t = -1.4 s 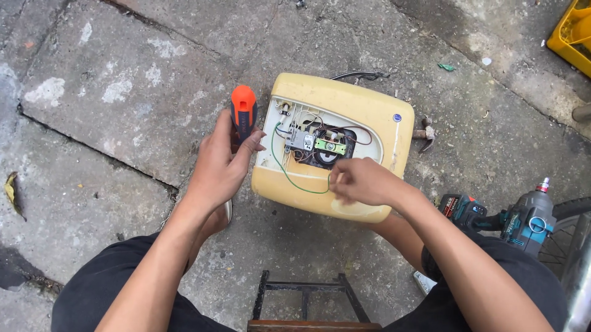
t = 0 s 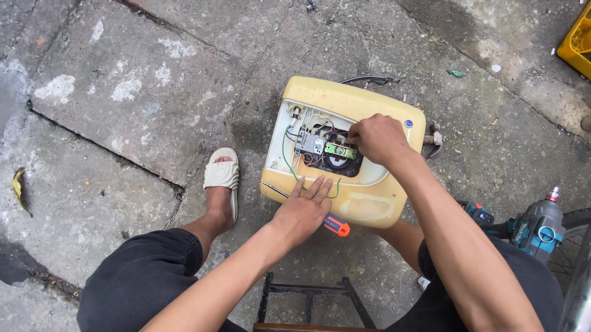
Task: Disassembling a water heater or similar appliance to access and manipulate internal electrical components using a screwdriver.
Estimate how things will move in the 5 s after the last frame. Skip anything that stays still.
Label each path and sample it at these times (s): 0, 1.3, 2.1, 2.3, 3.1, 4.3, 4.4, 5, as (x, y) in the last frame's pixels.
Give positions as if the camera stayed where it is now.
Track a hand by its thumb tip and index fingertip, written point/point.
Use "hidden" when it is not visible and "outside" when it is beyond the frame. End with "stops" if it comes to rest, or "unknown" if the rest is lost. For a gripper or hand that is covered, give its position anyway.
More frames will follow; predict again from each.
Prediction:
orange and blue screwdriver: (325, 220) (327, 214) (326, 214) (327, 215) (325, 215) (245, 133) (247, 124) (246, 110)
left hand: (314, 213)/(323, 207) (306, 227)/(324, 203) (305, 219)/(327, 199) (305, 220)/(326, 199) (305, 224)/(325, 201) (227, 154)/(239, 139) (236, 149)/(243, 130) (245, 129)/(248, 112)
right hand: (354, 140)/(353, 139) (366, 103)/(364, 96) (340, 139)/(341, 138) (341, 138)/(341, 136) (375, 131)/(369, 118) (367, 120)/(374, 79) (344, 143)/(338, 120) (326, 149)/(329, 129)

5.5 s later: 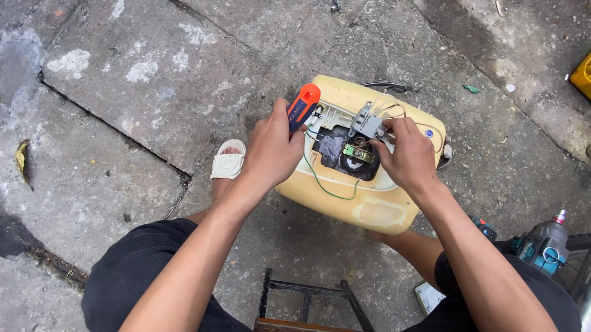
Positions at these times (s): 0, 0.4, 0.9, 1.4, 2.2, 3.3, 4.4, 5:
orange and blue screwdriver: (295, 115) (311, 126) (325, 131) (322, 134) (352, 131) (355, 145) (350, 145) (312, 106)
grey thermostat with wires: (368, 123) (362, 138) (348, 145) (348, 149) (361, 143) hidden hidden (350, 127)
left hand: (293, 133)/(292, 120) (318, 146)/(308, 128) (348, 150)/(327, 132) (346, 155)/(321, 140) (353, 152)/(344, 132) (347, 157)/(342, 142) (338, 154)/(344, 127) (339, 115)/(331, 93)
right hand: (377, 143)/(386, 124) (374, 150)/(376, 135) (368, 154)/(362, 138) (364, 173)/(364, 170) (356, 166)/(367, 169) (353, 165)/(360, 159) (341, 161)/(340, 163) (363, 175)/(358, 172)

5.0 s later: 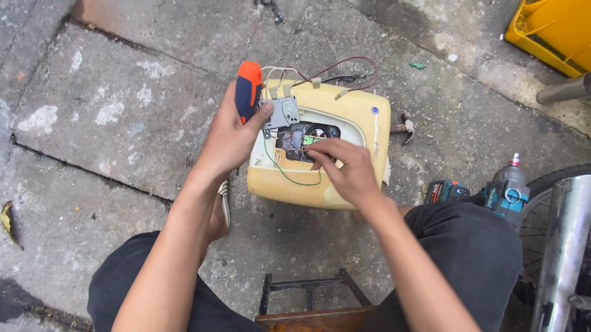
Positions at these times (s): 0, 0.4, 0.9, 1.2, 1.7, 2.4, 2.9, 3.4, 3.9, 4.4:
orange and blue screwdriver: (246, 101) (273, 113) (266, 97) (260, 94) (334, 93) (274, 162) (257, 158) (240, 83) (248, 74) (263, 81)
grey thermostat with wires: (283, 113) (310, 123) (307, 105) (302, 83) (473, 88) (457, 263) (458, 245) hidden hidden hidden
left hand: (269, 104)/(260, 88) (302, 112)/(292, 99) (294, 93)/(285, 82) (293, 82)/(286, 84) (366, 87)/(362, 76) (287, 135)/(284, 135) (263, 141)/(263, 151) (258, 87)/(248, 78) (264, 86)/(254, 68) (272, 90)/(268, 74)
right hand: (310, 154)/(305, 152) (332, 144)/(326, 145) (347, 132)/(349, 112) (345, 139)/(342, 110) (478, 115)/(477, 104) (451, 269)/(451, 275) (452, 265)/(455, 267) (444, 150)/(423, 170) (323, 77)/(321, 71) (294, 80)/(288, 63)

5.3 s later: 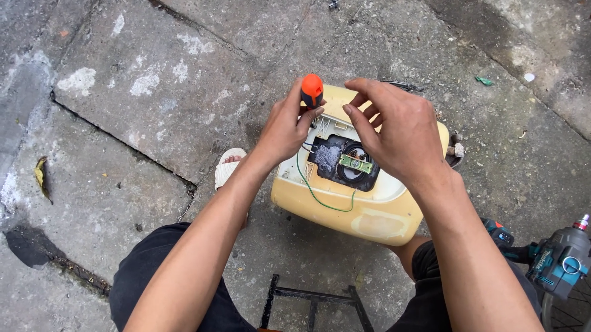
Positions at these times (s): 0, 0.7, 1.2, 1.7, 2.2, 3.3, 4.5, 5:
orange and blue screwdriver: (311, 97) (311, 107) (308, 108) (313, 115) (316, 112) (316, 107) stops
left hand: (320, 109)/(315, 84) (315, 121)/(315, 99) (309, 116)/(306, 115) (320, 121)/(316, 111) (324, 126)/(322, 108) (318, 123)/(313, 108) (327, 115)/(316, 107) (325, 118)/(321, 105)
right hand: (348, 108)/(345, 88) (303, 110)/(321, 107) (294, 110)/(321, 95) (333, 115)/(314, 112) (335, 114)/(316, 103) (318, 121)/(332, 102) (303, 100)/(344, 80) (343, 100)/(339, 101)

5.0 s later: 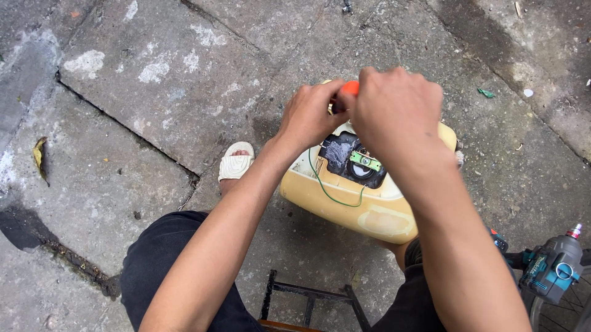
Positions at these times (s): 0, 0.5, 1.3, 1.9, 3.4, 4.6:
orange and blue screwdriver: (344, 98) (341, 98) (342, 101) (338, 90) (304, 66) (327, 93)
left hand: (347, 112)/(344, 100) (342, 109)/(339, 104) (342, 113)/(340, 103) (339, 102)/(339, 83) (320, 74)/(306, 69) (333, 102)/(329, 96)
right hand: (371, 94)/(365, 95) (336, 80)/(371, 99) (330, 93)/(373, 96) (355, 76)/(351, 96) (335, 116)/(330, 110) outside

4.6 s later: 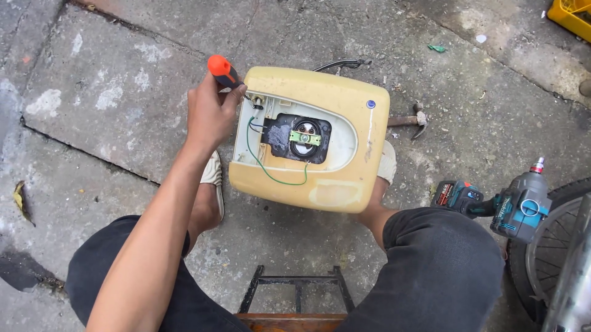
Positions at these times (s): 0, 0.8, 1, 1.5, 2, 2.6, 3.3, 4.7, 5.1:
orange and blue screwdriver: (230, 80) (230, 85) (228, 89) (233, 81) (233, 88) (227, 83) (224, 94) (226, 92) (226, 88)
left hand: (239, 88)/(234, 82) (242, 99)/(249, 88) (236, 95)/(240, 87) (239, 100)/(245, 84) (235, 98)/(241, 80) (242, 94)/(233, 66) (244, 104)/(238, 104) (245, 101)/(239, 73) (251, 105)/(238, 79)
right hand: (423, 313)/(425, 303) (438, 273)/(440, 268) (441, 279)/(439, 277) outside (213, 92)/(217, 54) (228, 79)/(228, 67) (232, 90)/(224, 93) (243, 87)/(225, 73) (232, 77)/(233, 72)

